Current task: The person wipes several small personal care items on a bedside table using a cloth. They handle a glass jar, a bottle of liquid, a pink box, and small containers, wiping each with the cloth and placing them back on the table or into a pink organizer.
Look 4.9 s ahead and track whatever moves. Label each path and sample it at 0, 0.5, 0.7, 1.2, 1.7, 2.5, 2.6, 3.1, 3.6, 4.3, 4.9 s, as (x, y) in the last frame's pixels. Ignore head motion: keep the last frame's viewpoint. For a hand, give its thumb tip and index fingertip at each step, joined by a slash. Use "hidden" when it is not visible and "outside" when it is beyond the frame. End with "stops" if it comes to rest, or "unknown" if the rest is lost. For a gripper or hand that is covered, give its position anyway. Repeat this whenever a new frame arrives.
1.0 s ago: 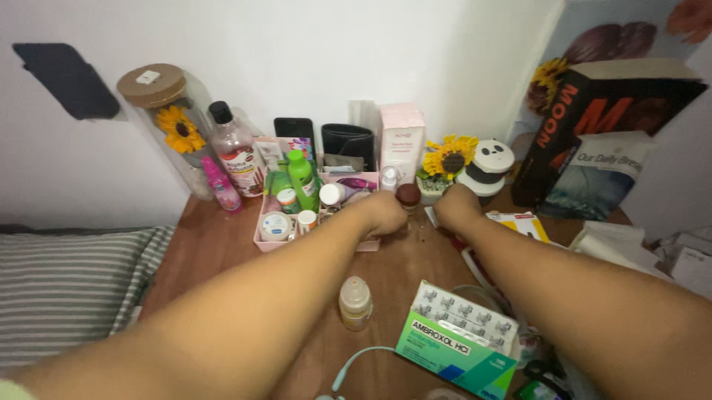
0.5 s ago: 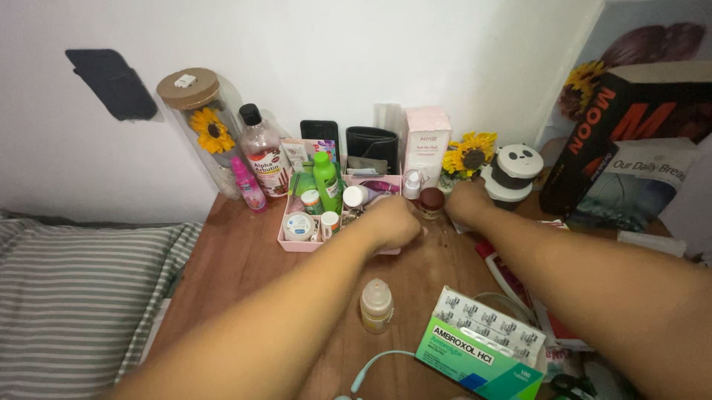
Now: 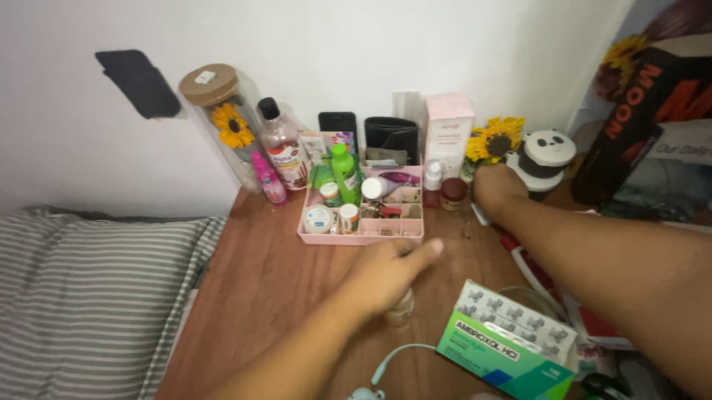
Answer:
clear-capped bottle with yellow label: (399, 308) (399, 283) (421, 266) (476, 204) (501, 195) (511, 215) (513, 215) (508, 220) (456, 174) (440, 176) (441, 175)
small pink spray bottle with white top: (433, 183) (433, 183) (433, 183) (433, 183) (434, 170) (452, 188) (454, 186) (464, 183) (425, 212) (448, 199) (453, 199)
left hand: (436, 258)/(419, 262) (407, 289)/(395, 251) (435, 260)/(410, 225) (437, 230)/(428, 215) (443, 178)/(427, 165) (468, 199)/(443, 182) (472, 198)/(447, 179) (484, 193)/(455, 179) (444, 218)/(422, 208) (464, 207)/(444, 192) (451, 178)/(427, 167)
right hand: (485, 192)/(486, 189) (482, 224)/(475, 213) (447, 273)/(436, 236) (462, 220)/(473, 192) (487, 205)/(505, 180) (499, 227)/(512, 194) (499, 227)/(513, 193) (496, 232)/(509, 202) (447, 189)/(466, 160) (462, 208)/(466, 194) (443, 216)/(464, 194)

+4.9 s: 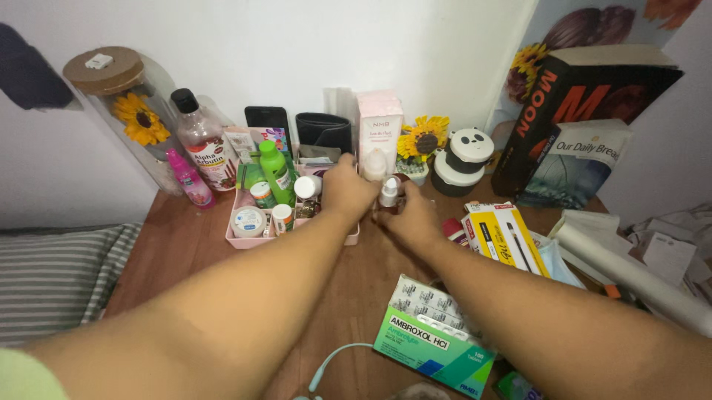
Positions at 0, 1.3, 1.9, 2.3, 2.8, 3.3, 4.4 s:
light blue case with strap: hidden outside (366, 351) (378, 275) (433, 196) (430, 185) (425, 185)
left hand: (383, 177)/(361, 167) (328, 380)/(314, 345) (395, 387)/(359, 330) (393, 318)/(344, 263) (395, 234)/(396, 228) (414, 237)/(410, 227) (416, 226)/(417, 227)
right hand: (378, 216)/(397, 193) (395, 338)/(393, 326) (381, 337)/(352, 312) (378, 260)/(364, 246) (435, 190)/(440, 172) (432, 193)/(439, 171) (454, 178)/(453, 169)

